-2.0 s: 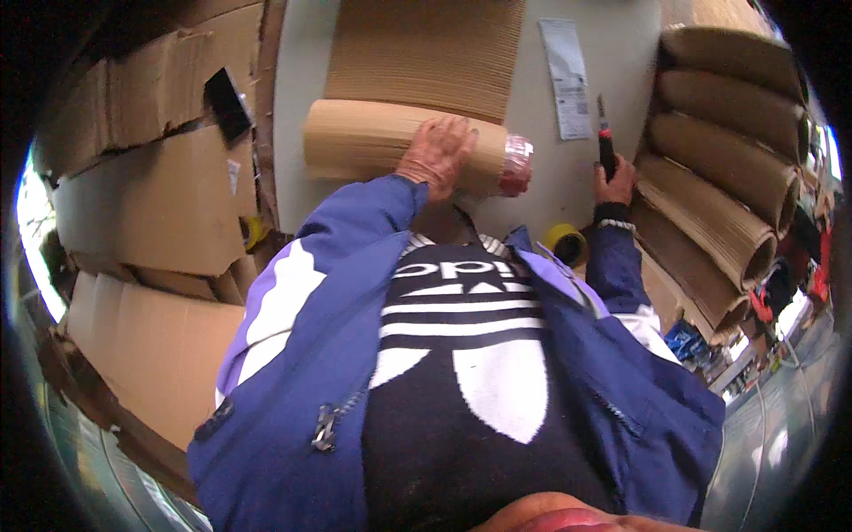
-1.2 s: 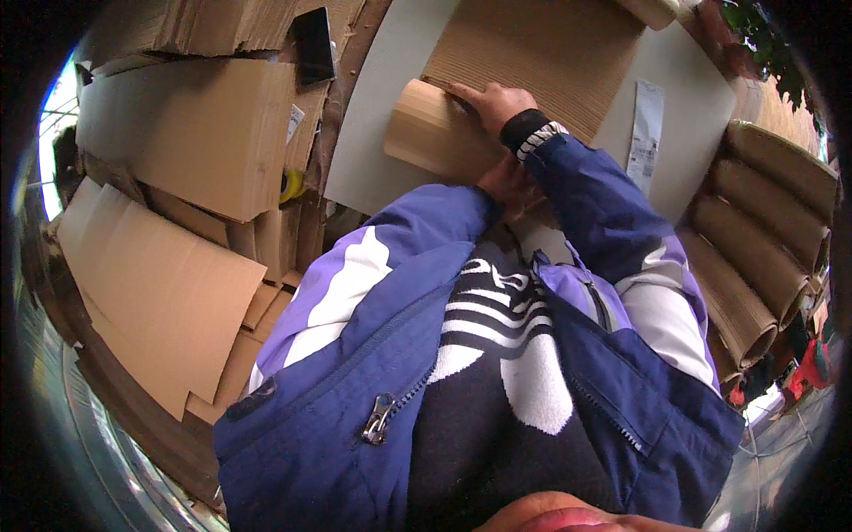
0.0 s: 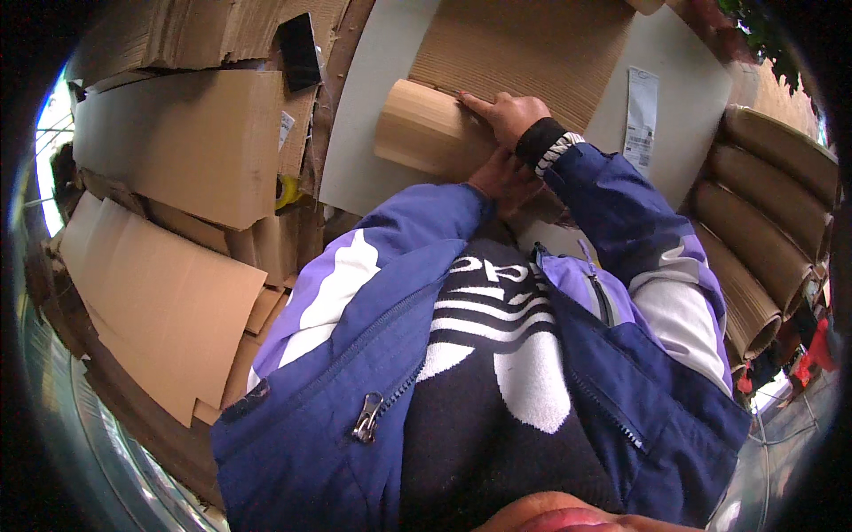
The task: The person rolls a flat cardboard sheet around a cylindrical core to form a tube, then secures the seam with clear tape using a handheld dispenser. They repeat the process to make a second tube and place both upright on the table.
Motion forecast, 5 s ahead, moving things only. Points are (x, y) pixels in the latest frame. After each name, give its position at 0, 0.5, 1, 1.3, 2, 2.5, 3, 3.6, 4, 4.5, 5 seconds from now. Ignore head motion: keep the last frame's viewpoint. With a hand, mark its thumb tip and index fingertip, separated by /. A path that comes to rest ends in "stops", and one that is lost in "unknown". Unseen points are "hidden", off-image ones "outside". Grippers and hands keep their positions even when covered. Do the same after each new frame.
cardboard tube wrapped around a potted plant: (459, 141) (476, 148) (485, 150) (485, 152) (482, 150) (479, 148) (484, 144) (474, 156) (487, 173) (484, 196) (490, 198)
corrugated cardboard sheet with a curled end: (522, 51) (522, 51) (522, 51) (522, 51) (519, 60) (518, 63) outside (530, 27) stops
knife with a red and black handle: (471, 104) (520, 123) (581, 162) (611, 180) hidden hidden hidden (625, 220) stops
left hand: (531, 189)/(544, 168) (525, 192)/(547, 167) (519, 186)/(547, 162) (512, 185)/(543, 161) (516, 183)/(546, 162) (523, 186)/(554, 158) (531, 195)/(560, 153) (533, 194)/(558, 157) (544, 140)/(549, 130) (537, 175)/(539, 174) (517, 221)/(545, 192)
right hand: (484, 113)/(460, 95) (542, 141)/(515, 118) (595, 174)/(567, 149) (631, 202)/(606, 174) (565, 119)/(578, 125) (571, 111)/(572, 106) (591, 17)/(584, 14) (544, 204)/(561, 150) (537, 218)/(557, 160) (533, 222)/(542, 197) (525, 226)/(541, 206)

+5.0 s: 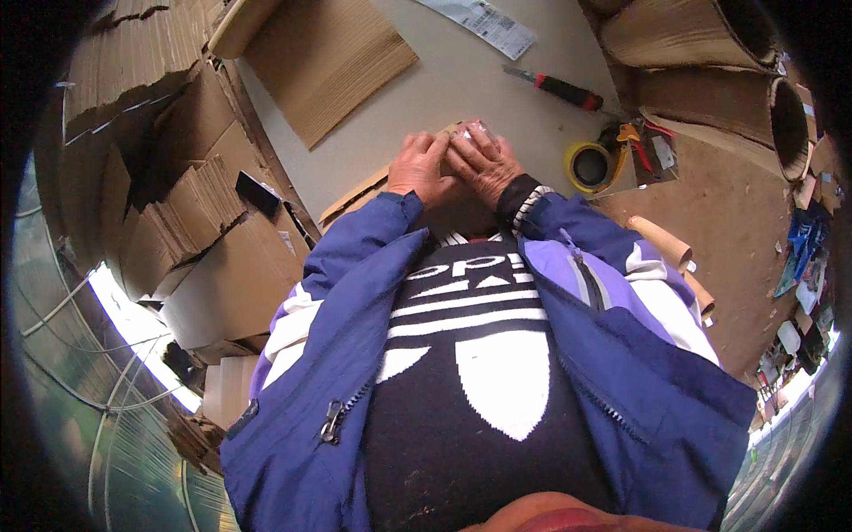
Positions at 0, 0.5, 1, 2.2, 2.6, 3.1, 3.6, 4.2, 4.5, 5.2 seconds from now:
cardboard tube wrapped around a potted plant: (410, 181) (416, 187) (409, 189) (416, 185) (408, 176) (409, 168) (416, 150) (439, 168) (420, 158) (404, 137)
yellow tape dispenser: (603, 158) (600, 154) (524, 161) (481, 163) (478, 198) (493, 224) (486, 189) (507, 243) (492, 174) (511, 175)
left hand: (453, 178)/(449, 138) (463, 191)/(457, 149) (472, 191)/(470, 153) (470, 186)/(475, 169) (470, 196)/(474, 180) (472, 191)/(477, 151) (469, 174)/(477, 112) (470, 173)/(468, 109) (451, 125)/(452, 105) (434, 120)/(410, 73)
right hand: (469, 174)/(449, 150) (592, 164)/(619, 153) (544, 168)/(547, 120) (485, 159)/(497, 120) (498, 212)/(515, 169) (499, 246)/(513, 207) (492, 221)/(503, 175) (511, 268)/(519, 232) (505, 208)/(502, 168) (521, 208)/(511, 165)

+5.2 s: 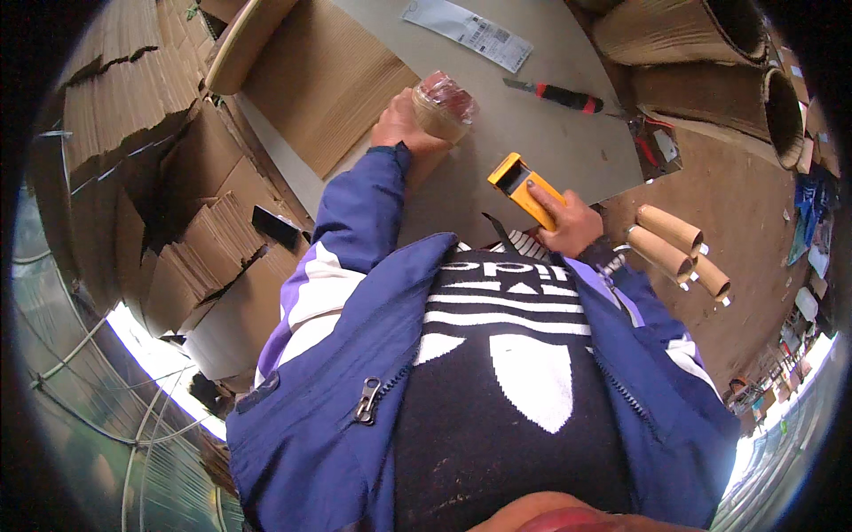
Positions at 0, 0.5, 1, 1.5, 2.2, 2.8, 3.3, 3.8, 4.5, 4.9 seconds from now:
cardboard tube wrapped around a potted plant: (415, 160) (354, 123) (362, 121) (383, 159) (353, 159) (346, 33) (513, 76) (716, 170) (688, 112) (680, 105)
yellow tape dispenser: (526, 192) (422, 97) (453, 111) (475, 129) (477, 112) (462, 103) (576, 202) (667, 240) (677, 195) (675, 189)
left hand: (443, 140)/(413, 95) (395, 102)/(360, 65) (383, 90)/(357, 54) (401, 97)/(402, 94) (322, 170)/(348, 154) (396, 85)/(391, 75) (530, 181)/(534, 146) (656, 208)/(663, 151) (659, 179)/(653, 126) (657, 175)/(651, 128)
right hand: (537, 219)/(523, 179) (445, 125)/(423, 91) (476, 137)/(454, 107) (495, 157)/(477, 120) (489, 126)/(479, 90) (470, 114)/(472, 82) (576, 219)/(594, 186) (668, 250)/(679, 226) (682, 208)/(686, 182) (679, 206)/(683, 179)

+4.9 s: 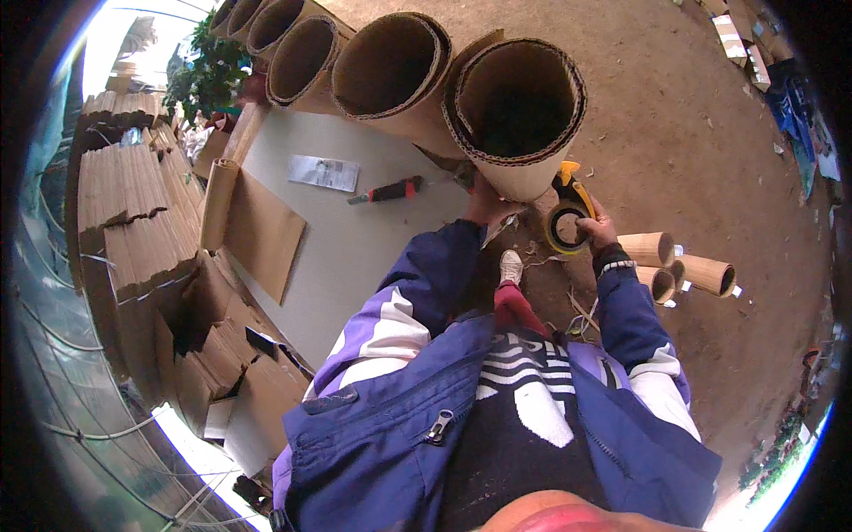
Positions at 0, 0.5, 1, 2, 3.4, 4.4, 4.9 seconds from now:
cardboard tube wrapped around a potted plant: (516, 122) (430, 241) (346, 281) (339, 290) (337, 288) (335, 281) (310, 261)
yellow tape dispenser: (570, 209) (556, 272) (376, 265) (423, 343) (394, 269) (378, 282) (333, 269)
left hand: (525, 208)/(505, 166) (483, 267)/(477, 247) (422, 280)/(419, 268) (376, 280)/(348, 244) (345, 253)/(351, 226) (343, 258)/(332, 222) (337, 249)/(304, 214)
right hand: (579, 224)/(579, 192) (559, 289)/(559, 246) (405, 284)/(378, 255) (434, 368)/(423, 336) (406, 295)/(395, 268) (393, 306)/(379, 280) (357, 296)/(337, 267)

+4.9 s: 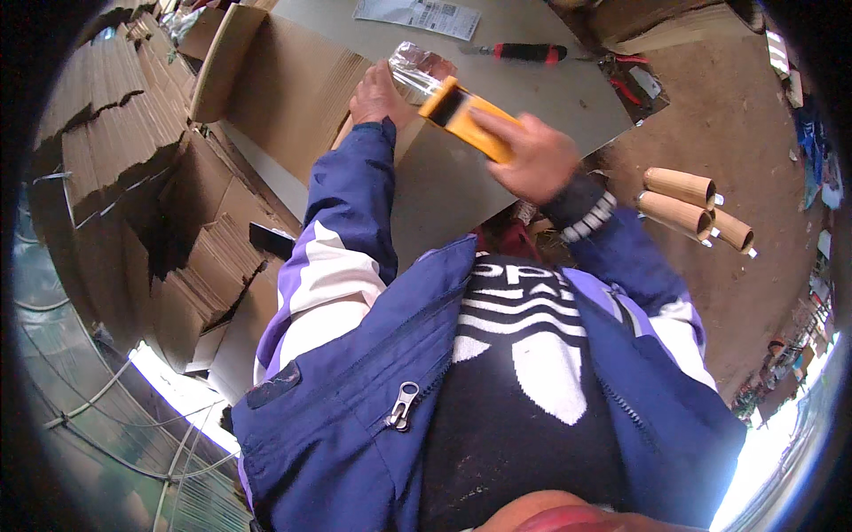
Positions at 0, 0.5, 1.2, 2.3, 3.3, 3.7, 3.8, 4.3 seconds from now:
cardboard tube wrapped around a potted plant: (379, 120) (375, 112) (352, 94) (425, 144) (423, 138) (434, 112) (434, 112) (420, 120)
yellow tape dispenser: (469, 120) (472, 104) (448, 96) (602, 153) (570, 132) (559, 180) (557, 213) (485, 175)
left hand: (424, 109)/(381, 58) (387, 82)/(373, 54) (380, 74)/(356, 23) (495, 168)/(505, 110) (496, 161)/(496, 100) (500, 117)/(481, 63) (500, 117)/(480, 64) (506, 129)/(487, 70)
right hand: (498, 162)/(483, 118) (490, 130)/(476, 100) (464, 122)/(449, 86) (606, 179)/(620, 138) (585, 142)/(568, 113) (565, 190)/(561, 156) (564, 219)/(561, 186) (491, 201)/(472, 171)

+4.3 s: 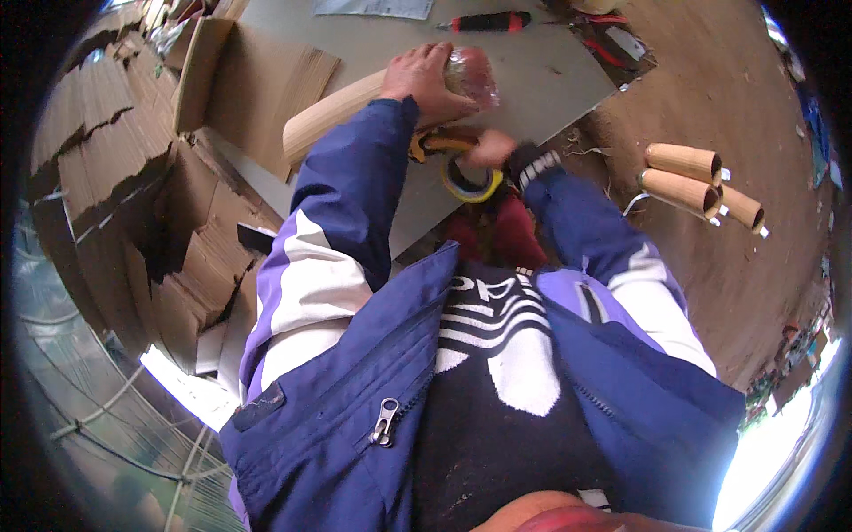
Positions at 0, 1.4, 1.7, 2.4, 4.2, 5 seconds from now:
cardboard tube wrapped around a potted plant: (379, 106) (399, 147) (399, 137) (388, 126) (341, 74) (423, 205)
yellow tape dispenser: (457, 157) (542, 114) (549, 215) (461, 227) (559, 115) (557, 112)
left hand: (472, 105)/(446, 47) (493, 158)/(474, 89) (491, 145)/(468, 78) (472, 106)/(460, 50) (254, 50)/(201, 35) (384, 213)/(341, 165)
right hand: (463, 183)/(443, 153) (552, 127)/(528, 91) (560, 229)/(552, 188) (477, 237)/(455, 210) (563, 129)/(568, 95) (396, 101)/(376, 137)

